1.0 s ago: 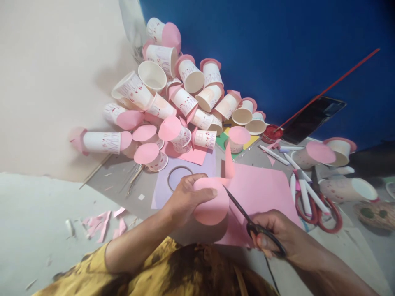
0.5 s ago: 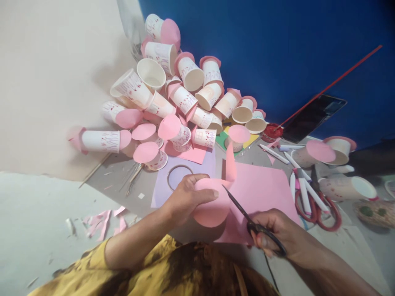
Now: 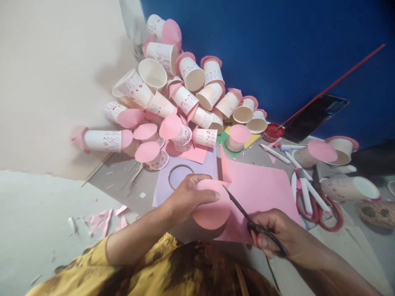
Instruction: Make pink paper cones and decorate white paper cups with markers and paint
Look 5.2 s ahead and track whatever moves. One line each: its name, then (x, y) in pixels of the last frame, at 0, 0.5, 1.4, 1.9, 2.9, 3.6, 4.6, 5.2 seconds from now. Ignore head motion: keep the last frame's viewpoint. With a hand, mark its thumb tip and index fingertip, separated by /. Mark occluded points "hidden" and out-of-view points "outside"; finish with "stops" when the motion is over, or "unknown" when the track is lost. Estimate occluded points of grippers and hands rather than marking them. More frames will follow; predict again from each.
black-handled scissors: (252, 224) (251, 224) (251, 224) (250, 226) (249, 225) (248, 224) (263, 196) (268, 184)
pink paper circle: (211, 205) (210, 207) (209, 209) (205, 209) (206, 213) (206, 213) (226, 184) (242, 180)
left hand: (223, 198)/(214, 197) (223, 201)/(220, 197) (223, 205)/(221, 202) (220, 206)/(220, 200) (223, 210)/(218, 204) (222, 210)/(219, 207) (221, 173)/(222, 178) (247, 180)/(248, 170)
right hand: (257, 240)/(261, 247) (255, 243)/(260, 250) (254, 241)/(261, 247) (256, 248)/(263, 250) (253, 246)/(261, 249) (252, 244)/(261, 249) (251, 202)/(252, 201) (263, 191)/(266, 188)

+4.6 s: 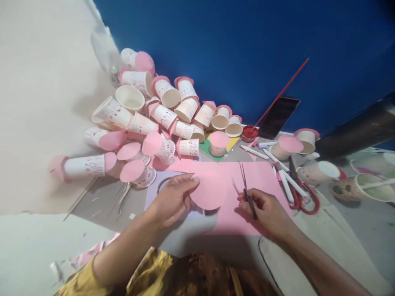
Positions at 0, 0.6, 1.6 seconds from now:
black-handled scissors: (248, 194) (251, 182) (245, 182)
pink paper circle: (208, 189) (225, 182) (235, 190)
left hand: (202, 179)/(204, 184) (229, 182)/(230, 172) (236, 187)/(240, 185)
right hand: (237, 201)/(239, 201) (247, 189)/(250, 186) (246, 191)/(247, 188)

